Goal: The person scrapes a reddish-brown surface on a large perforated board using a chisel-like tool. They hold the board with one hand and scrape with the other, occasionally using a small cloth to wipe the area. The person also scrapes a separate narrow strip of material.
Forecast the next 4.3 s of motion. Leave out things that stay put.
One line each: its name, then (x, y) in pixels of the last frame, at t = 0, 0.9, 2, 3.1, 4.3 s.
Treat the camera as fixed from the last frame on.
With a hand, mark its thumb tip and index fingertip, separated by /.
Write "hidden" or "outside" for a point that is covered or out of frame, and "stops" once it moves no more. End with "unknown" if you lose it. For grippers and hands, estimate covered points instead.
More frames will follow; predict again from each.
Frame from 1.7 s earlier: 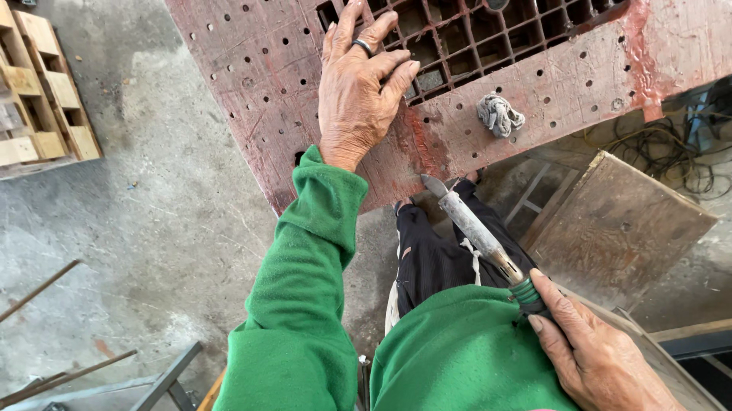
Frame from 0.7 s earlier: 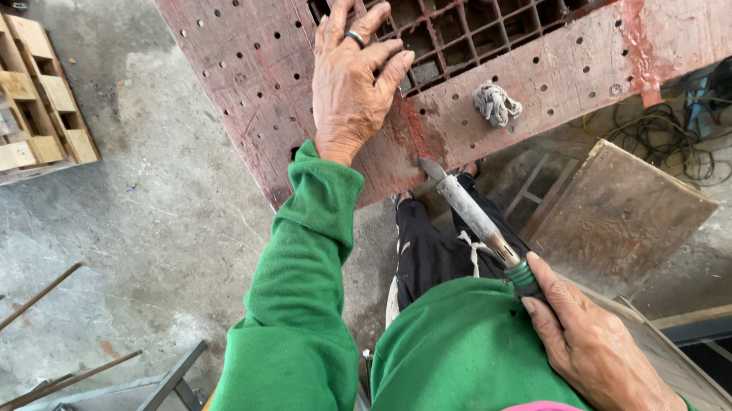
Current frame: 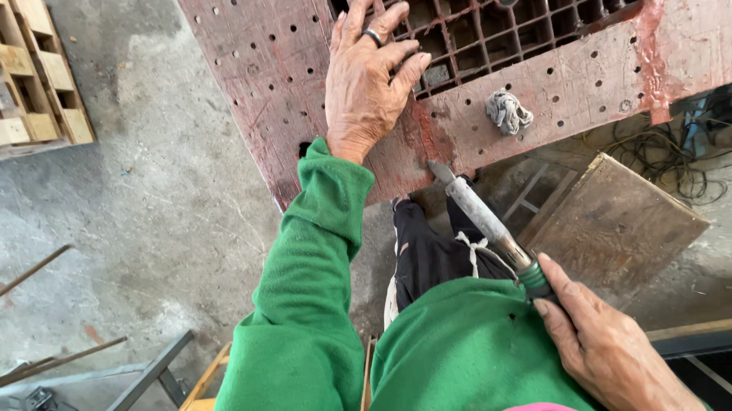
soldering iron with green and black handle: (509, 247) (519, 184) (506, 218) (499, 194) (527, 211)
left hand: (432, 58)/(417, 42) (422, 49)/(410, 43) stops
right hand: (539, 311)/(547, 254) (573, 247)/(566, 180) (550, 279)/(551, 221) (529, 257)/(538, 193) (576, 285)/(580, 217)

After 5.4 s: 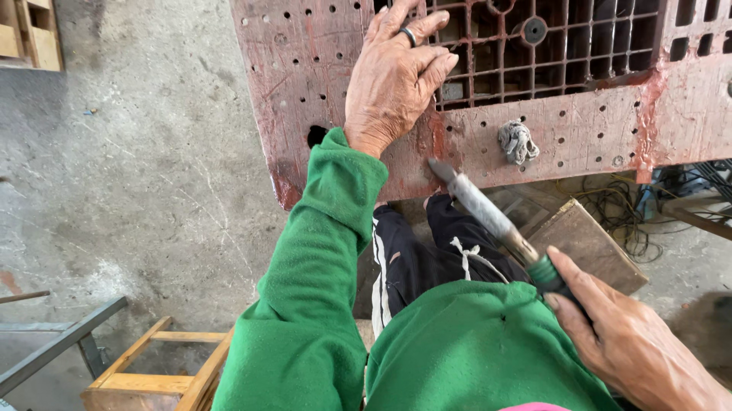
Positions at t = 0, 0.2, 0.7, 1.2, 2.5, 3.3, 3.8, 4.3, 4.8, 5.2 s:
soldering iron with green and black handle: (518, 245) (521, 236) (522, 204) (522, 221) (528, 232) (496, 239) (602, 185) (633, 158) (602, 137) (602, 138)
left hand: (462, 53)/(451, 48) (462, 53)/(452, 50) (460, 49)/(453, 41) (461, 48)/(455, 40) (457, 45)/(452, 39) (465, 47)/(460, 41) (454, 51)/(453, 28) (454, 54)/(441, 23) (454, 61)/(446, 36) (452, 58)/(443, 30)
right hand: (552, 308)/(556, 248) (552, 300)/(561, 243) (554, 267)/(562, 212) (556, 285)/(566, 235) (556, 298)/(571, 238) (505, 301)/(533, 253) (601, 248)/(625, 193) outside/(701, 132) (706, 132)/(639, 102) (702, 125)/(633, 100)

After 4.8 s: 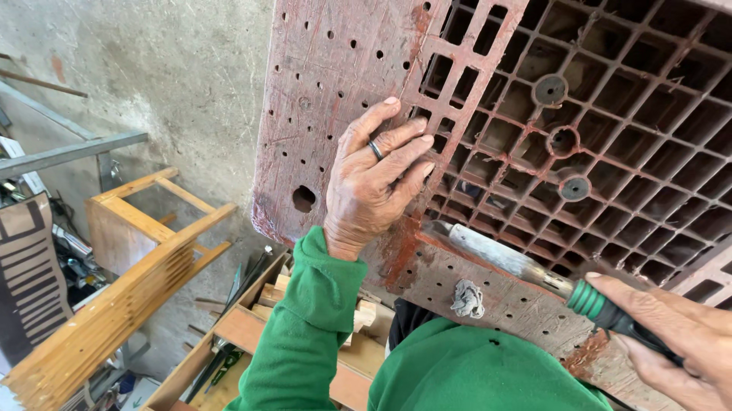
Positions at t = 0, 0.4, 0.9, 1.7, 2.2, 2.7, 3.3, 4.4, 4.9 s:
left hand: (427, 163)/(428, 139) (424, 163)/(424, 135) (425, 164)/(421, 136) (427, 191)/(430, 148) (428, 195)/(430, 144) (422, 193)/(427, 142) stops
right hand: (618, 336)/(592, 274) (624, 326)/(595, 264) (632, 313)/(587, 254) (641, 330)/(605, 259) (643, 330)/(608, 258) (630, 326)/(596, 266) (623, 335)/(581, 270) (627, 339)/(585, 262) (640, 342)/(611, 274)

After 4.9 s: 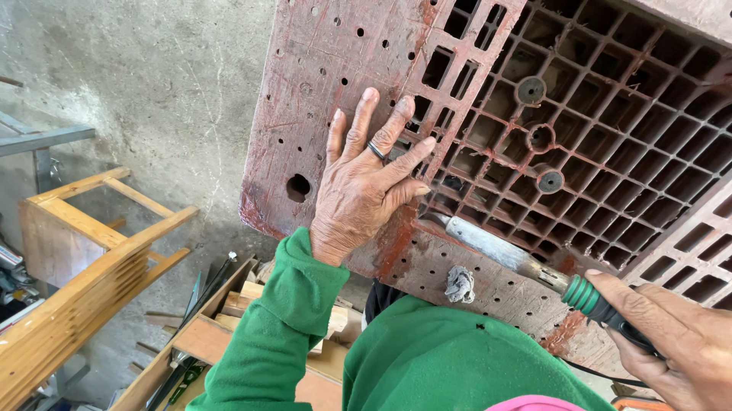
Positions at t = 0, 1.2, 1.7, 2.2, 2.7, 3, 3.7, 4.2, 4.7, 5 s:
soldering iron with green and black handle: (542, 273) (529, 268) (511, 254) (521, 269) (527, 259) (514, 253) (509, 249) (502, 216) (469, 213) (471, 218)
left hand: (426, 192)/(432, 144) (421, 189)/(429, 141) (420, 187)/(422, 141) (419, 181)/(422, 134) (426, 179)/(428, 129) (421, 179)/(424, 131) (418, 179)/(421, 132) (415, 175)/(416, 131) (406, 171)/(407, 133) (406, 171)/(407, 132)
right hand: (617, 328)/(593, 268) (611, 325)/(568, 254) (615, 318)/(572, 250) (606, 341)/(566, 266) (614, 306)/(582, 248) (617, 304)/(562, 248) (597, 313)/(566, 235) (617, 207)/(552, 209) (587, 214)/(509, 221) (592, 217)/(512, 228)

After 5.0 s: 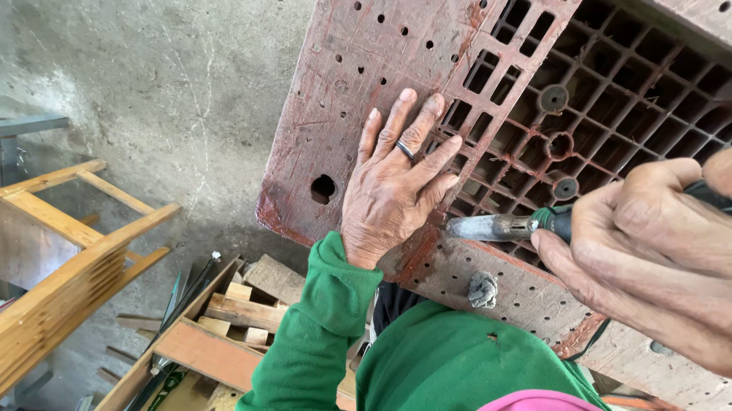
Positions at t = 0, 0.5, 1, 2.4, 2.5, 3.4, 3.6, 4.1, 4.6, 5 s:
soldering iron with green and black handle: (514, 227) (510, 232) (506, 232) (538, 234) (538, 235) (553, 267) (545, 268) (553, 260) (538, 258) (535, 260)
right hand: (643, 233)/(561, 240) (657, 235)/(562, 256) (652, 242)/(562, 252) (643, 279)/(582, 216) (650, 279)/(588, 215) (638, 335)/(611, 259) (633, 343)/(604, 268) (639, 326)/(606, 253) (624, 331)/(586, 259) (618, 332)/(582, 259)

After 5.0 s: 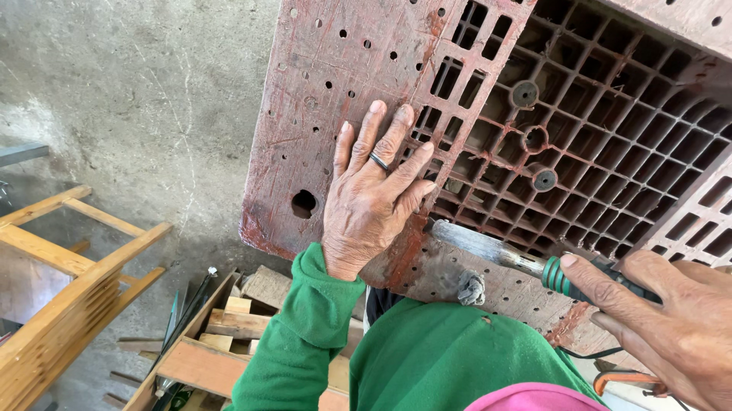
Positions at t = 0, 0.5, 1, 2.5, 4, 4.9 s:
soldering iron with green and black handle: (520, 261) (544, 231) (497, 223) (483, 222) (499, 228) (511, 287)
left hand: (429, 187)/(429, 149) (430, 186)/(431, 147) (428, 184)/(429, 145) (429, 183)/(428, 143) (426, 180)/(425, 142) (404, 163)/(404, 138)
right hand: (605, 325)/(564, 258) (639, 261)/(584, 224) (630, 210)/(554, 220) (602, 239)/(542, 226) (632, 240)/(584, 251) (570, 374)/(564, 338)

